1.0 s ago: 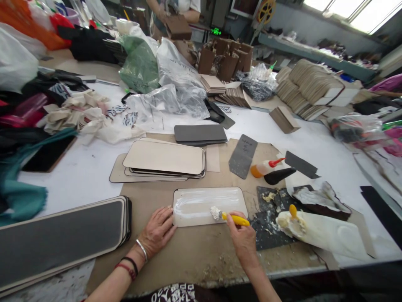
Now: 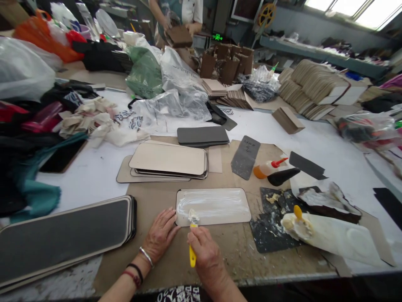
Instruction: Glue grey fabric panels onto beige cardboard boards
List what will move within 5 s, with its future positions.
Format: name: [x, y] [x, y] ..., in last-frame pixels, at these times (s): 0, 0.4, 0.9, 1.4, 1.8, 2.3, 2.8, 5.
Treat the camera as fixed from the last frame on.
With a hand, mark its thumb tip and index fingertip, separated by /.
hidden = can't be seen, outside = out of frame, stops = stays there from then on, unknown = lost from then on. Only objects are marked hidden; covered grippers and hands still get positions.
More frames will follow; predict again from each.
yellow-handled glue brush: [193, 238] [195, 238] [203, 242] [262, 226] [252, 205] [213, 231] [184, 207] [208, 155]
grey fabric panel: [203, 135] [203, 135] [203, 135] [203, 135] [203, 135] [203, 135] [203, 135] [198, 142]
left hand: [176, 226]/[179, 217] [175, 226]/[178, 217] [175, 226]/[179, 218] [175, 230]/[180, 219] [167, 241]/[174, 229] [162, 235]/[172, 225] [155, 238]/[169, 223] [154, 172]/[168, 169]
right hand: [194, 240]/[188, 235] [195, 239]/[187, 236] [206, 246]/[198, 243] [261, 227]/[256, 223] [252, 204]/[247, 203] [215, 229]/[215, 225] [184, 206]/[186, 206] [201, 151]/[197, 154]

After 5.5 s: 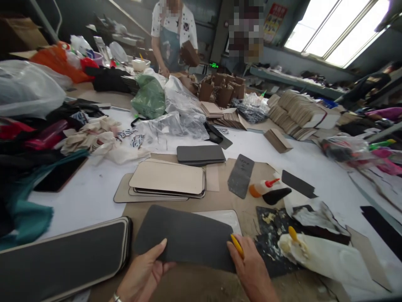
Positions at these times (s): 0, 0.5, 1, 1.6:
yellow-handled glue brush: [237, 246] [252, 257] [242, 226] [240, 225]
grey fabric panel: [187, 238] [201, 254] [204, 233] [205, 232]
left hand: [169, 241]/[169, 230] [168, 248]/[165, 248] [169, 234]/[165, 245] [169, 235]/[167, 243]
right hand: [229, 246]/[227, 240] [242, 257]/[239, 257] [239, 226]/[238, 230] [236, 225]/[237, 229]

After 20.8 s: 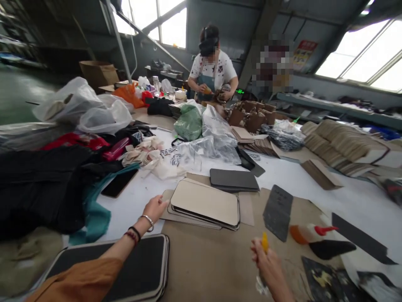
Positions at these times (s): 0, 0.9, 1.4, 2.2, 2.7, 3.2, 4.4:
yellow-handled glue brush: [264, 256] [259, 241] outside [272, 297] outside outside outside
beige cardboard board: [205, 202] [210, 209] [216, 235] [228, 287] stops
left hand: [167, 201]/[164, 199] [181, 208]/[175, 213] unknown
right hand: [257, 241]/[252, 245] [252, 229]/[253, 234] outside [269, 296]/[268, 295] outside outside [211, 301]/[210, 300]

